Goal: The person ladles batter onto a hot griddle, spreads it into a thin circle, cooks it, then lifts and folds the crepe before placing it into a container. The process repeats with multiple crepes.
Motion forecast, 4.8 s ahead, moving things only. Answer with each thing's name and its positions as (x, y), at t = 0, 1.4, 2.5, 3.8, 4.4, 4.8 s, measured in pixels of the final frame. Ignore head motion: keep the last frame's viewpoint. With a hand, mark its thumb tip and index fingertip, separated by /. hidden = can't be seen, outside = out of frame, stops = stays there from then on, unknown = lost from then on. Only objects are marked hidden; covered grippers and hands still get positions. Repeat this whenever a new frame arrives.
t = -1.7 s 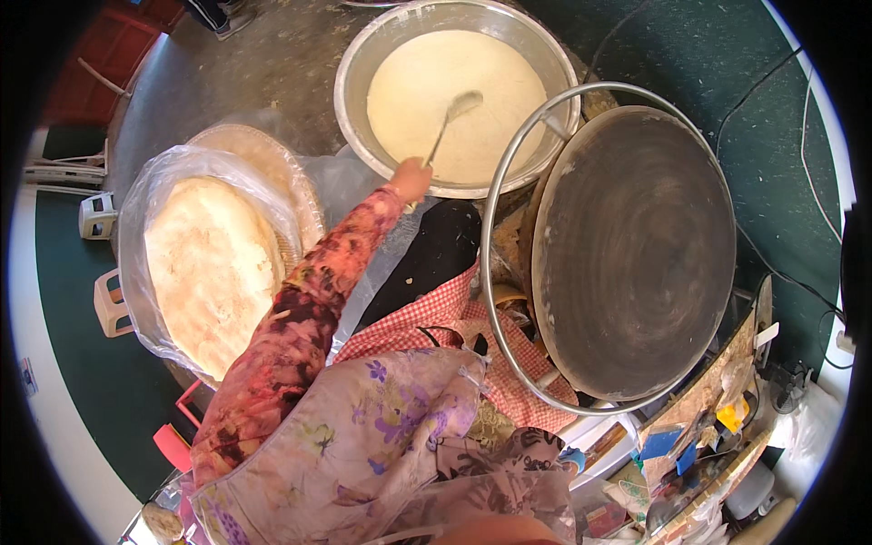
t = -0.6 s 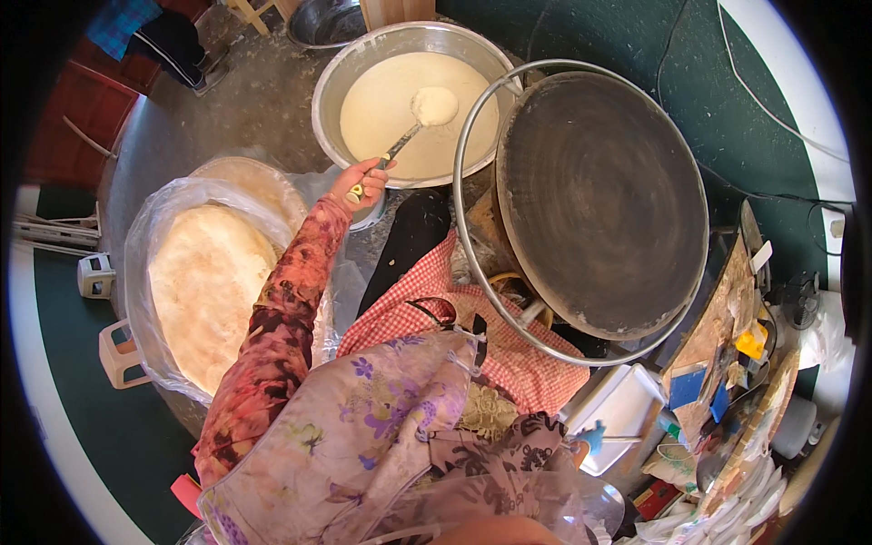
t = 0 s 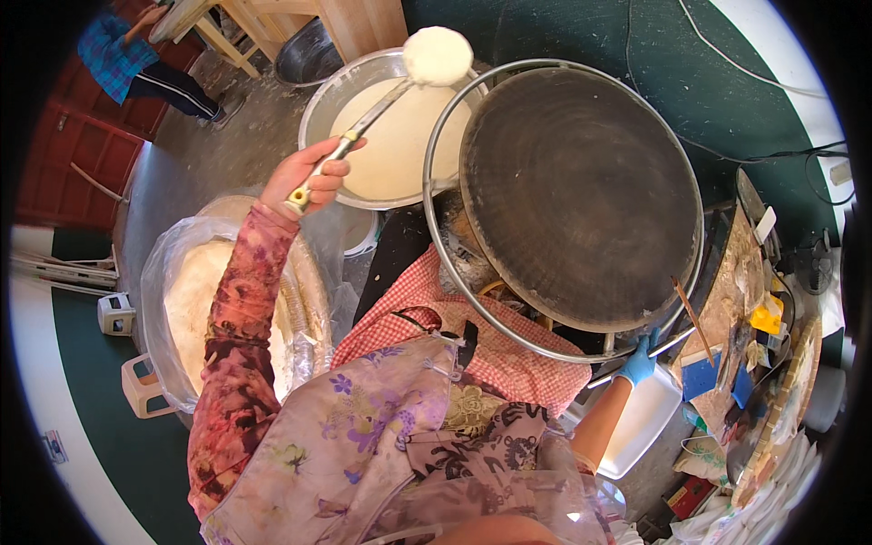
metal ladle with yellow handle: (379, 109) (382, 152) (369, 198) stops
T-shaped wooden batter spreader with metal handle: (674, 339) (551, 110) (539, 180) (560, 210) (529, 192) (526, 181)
left hand: (334, 139)/(366, 142) (361, 203)/(372, 194) (458, 254)/(459, 261) (451, 224)/(451, 233) (464, 260)/(467, 267) (443, 203)/(445, 214)
right hand: (646, 338)/(653, 330) (556, 139)/(558, 111) (549, 228)/(549, 192) (568, 258)/(566, 221) (546, 248)/(545, 211) (546, 237)/(543, 201)

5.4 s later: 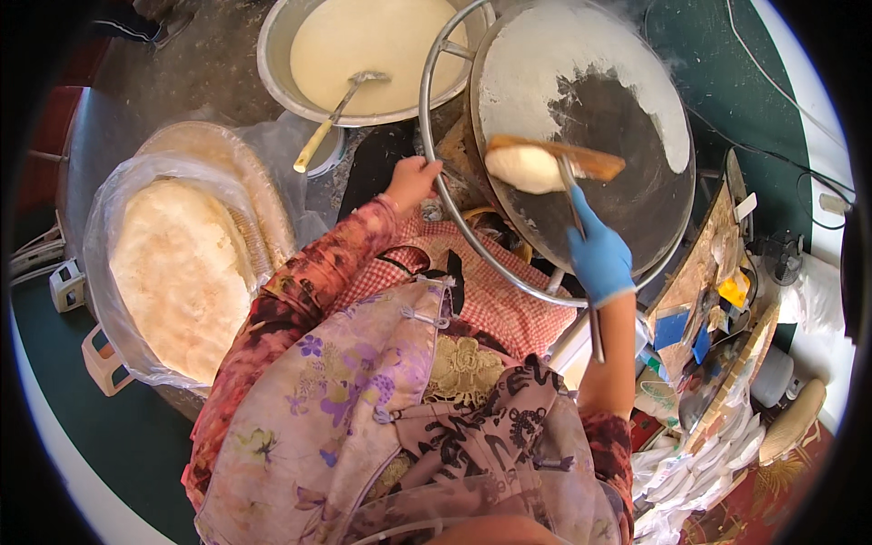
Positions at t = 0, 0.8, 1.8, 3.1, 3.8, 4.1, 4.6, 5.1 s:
T-shaped wooden batter spreader with metal handle: (565, 170) (549, 138) (569, 166) (598, 125) (616, 157) (624, 172) (585, 138) (595, 163)
left hand: (439, 162)/(441, 172) (447, 175)/(450, 183) (448, 160)/(446, 172) (452, 177)/(455, 184) (452, 187)/(452, 199) (430, 156)/(435, 164) (437, 162)/(440, 174) (463, 214)/(467, 221)
right hand: (574, 224)/(577, 185) (562, 203)/(566, 163) (581, 224)/(581, 183) (638, 175)/(630, 148) (647, 206)/(642, 182) (653, 220)/(650, 195) (608, 186)/(608, 163) (623, 217)/(620, 196)

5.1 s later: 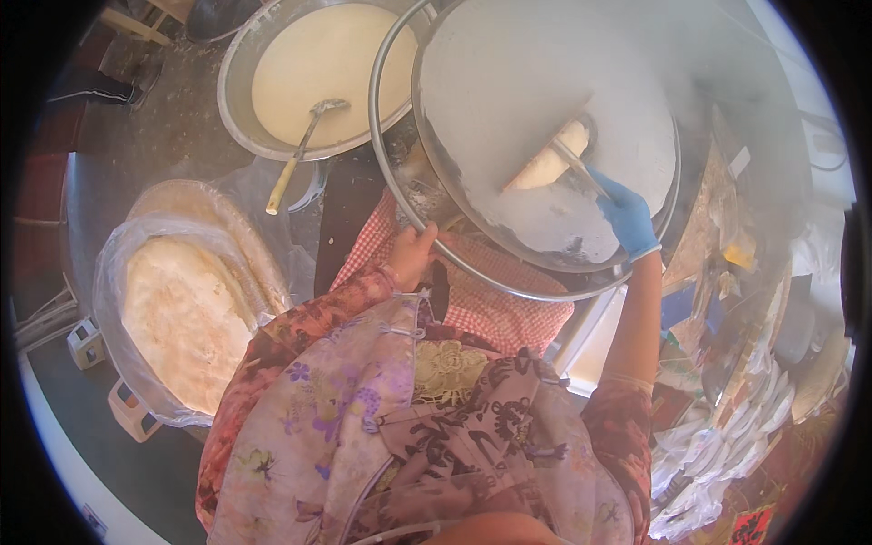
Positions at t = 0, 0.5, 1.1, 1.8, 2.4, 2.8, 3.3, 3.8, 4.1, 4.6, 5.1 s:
T-shaped wooden batter spreader with metal handle: (561, 149) (495, 133) (594, 113) (555, 190) (446, 96) (505, 84) (524, 213) (460, 161) (453, 162) (490, 174) (539, 138)
wide blue scraper with metal blade: (677, 304) (677, 304) (677, 304) (677, 304) (677, 304) (677, 304) (677, 304) (670, 291) (664, 296) (617, 278) (680, 227)
left hand: (434, 227)/(441, 231) (435, 228)/(441, 232) (429, 228)/(433, 233) (392, 143)/(397, 155) (415, 198)/(418, 206) (412, 191)/(409, 212) (517, 264)/(513, 268) (460, 222)/(466, 214) (447, 234)/(456, 226) (453, 198)/(464, 234) (499, 180)/(505, 187)
right hand: (601, 200)/(595, 178) (561, 165)/(553, 151) (621, 133)/(614, 122) (551, 259)/(564, 231) (507, 113)/(502, 110) (539, 137)/(534, 123) (525, 275)/(535, 251) (664, 314)/(660, 321) (659, 308)/(655, 306) (622, 285)/(612, 269) (675, 261)/(692, 249)

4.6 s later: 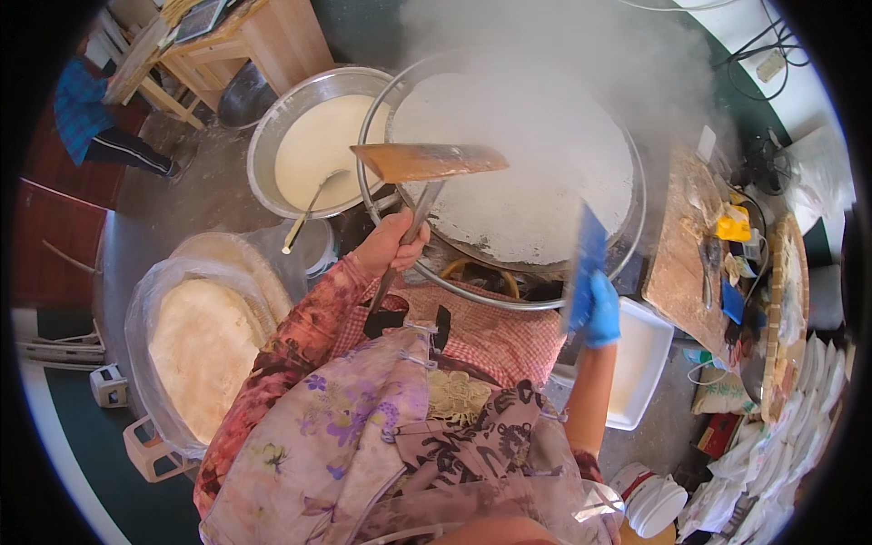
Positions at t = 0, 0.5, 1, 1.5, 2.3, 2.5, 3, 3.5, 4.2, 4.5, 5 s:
T-shaped wooden batter spreader with metal handle: (432, 185) (436, 148) (489, 71) (415, 81) (377, 101) (386, 111) (610, 225) (676, 329) (652, 351) (619, 354) (603, 371)
wide blue scraper with metal blade: (586, 266) (579, 162) (568, 155) (558, 154) (549, 179) (556, 203) (620, 256) (653, 369) (621, 384) (599, 412) (631, 359)
left hand: (406, 207)/(423, 239) (436, 186)/(448, 195) (472, 122)/(492, 133) (393, 170)/(416, 173) (373, 190)/(396, 189) (384, 192)/(409, 192) (557, 261)/(571, 283) (604, 320)/(601, 342) (604, 351)/(596, 364) (591, 366)/(583, 368) (547, 357)/(545, 358)
right hand: (598, 276)/(586, 266) (597, 198)/(610, 182) (582, 178)/(588, 169) (572, 181)/(574, 174) (576, 196)/(572, 189) (582, 220)/(581, 211) (600, 287)/(620, 271) (627, 389)/(650, 379) (614, 391)/(620, 389) (599, 426)/(606, 423) (636, 371)/(638, 360)

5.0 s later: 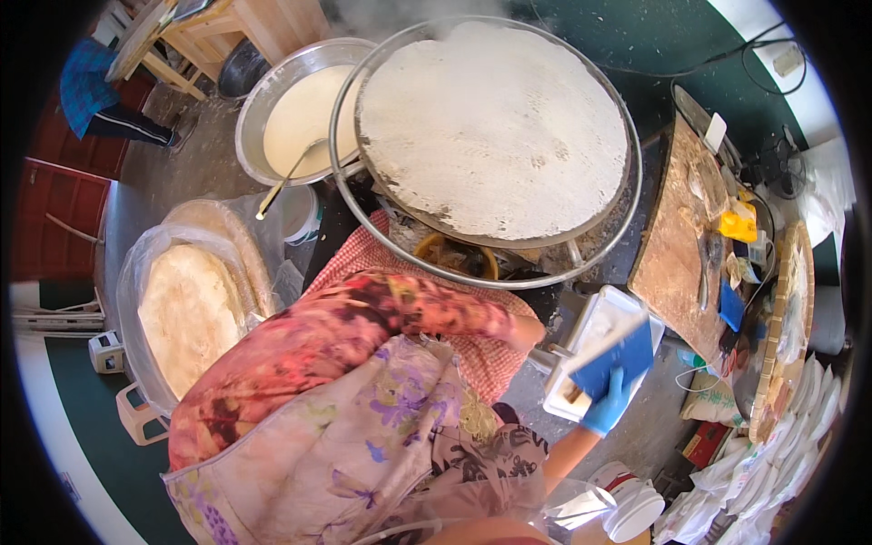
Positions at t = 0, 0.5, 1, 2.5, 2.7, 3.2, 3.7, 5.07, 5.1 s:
T-shaped wooden batter spreader with metal handle: (579, 368) (596, 362) stops
wide blue scraper with metal blade: (613, 358) (486, 171) (516, 149) (480, 231) (460, 227) (429, 225) (430, 228) (446, 232) (446, 231)
round rotating griddle with metal ring: (493, 135) (493, 135) (493, 135) (488, 128) (477, 127) (477, 127) (477, 127) (489, 128) (490, 129)
left hand: (524, 343)/(523, 345) (403, 285)/(409, 284) (343, 238)/(338, 229) (380, 203)/(385, 208) (379, 240)/(387, 245) (374, 266)/(381, 263) (395, 234)/(400, 230) (343, 150)/(353, 154) (343, 150)/(353, 153)
right hand: (618, 371)/(623, 359) (496, 170)/(505, 162) (527, 172)/(525, 157) (483, 263)/(489, 239) (466, 257)/(471, 233) (436, 251)/(444, 229) (433, 254)/(442, 233) (453, 255)/(458, 236) (454, 253)/(459, 235)

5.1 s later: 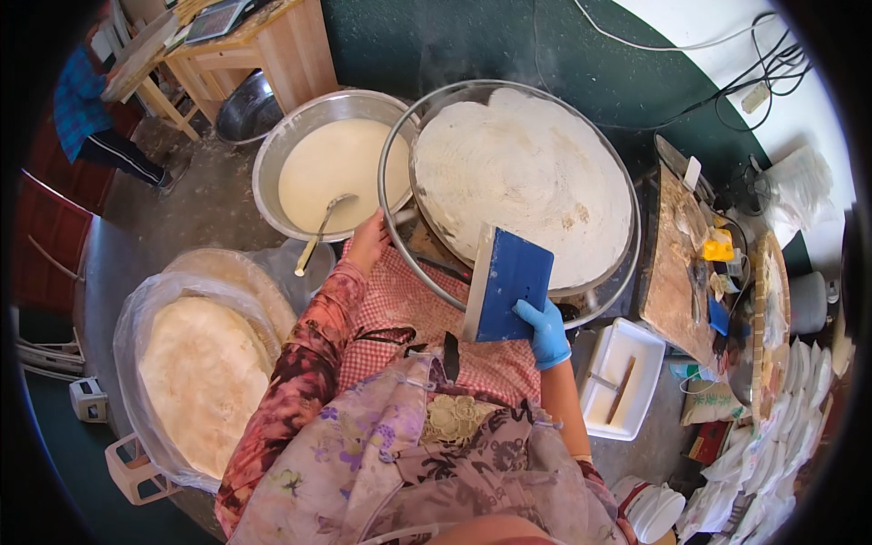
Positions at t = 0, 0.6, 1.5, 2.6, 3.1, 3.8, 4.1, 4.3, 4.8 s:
wide blue scraper with metal blade: (508, 285) (440, 260) (422, 199) (425, 166) (451, 160) (475, 143) (479, 137) (457, 176) (488, 159)
large thin pale crepe: (523, 189) (523, 189) (517, 179) (533, 175) (540, 171) (553, 161) (555, 162) (535, 165) (550, 164)
left hand: (380, 208)/(388, 212) (464, 304)/(469, 315) (450, 284)/(458, 294) (432, 263)/(435, 272) (428, 259)/(436, 271) (410, 244)/(418, 254) (479, 329)/(482, 344) (456, 314)/(460, 326) (446, 307)/(451, 316)
right hand: (520, 303)/(517, 288) (475, 282)/(459, 258) (451, 217)/(439, 201) (450, 186)/(444, 172) (473, 180)/(466, 166) (496, 162)/(492, 156) (499, 155)/(495, 149) (486, 193)/(478, 180) (512, 171)/(507, 160)

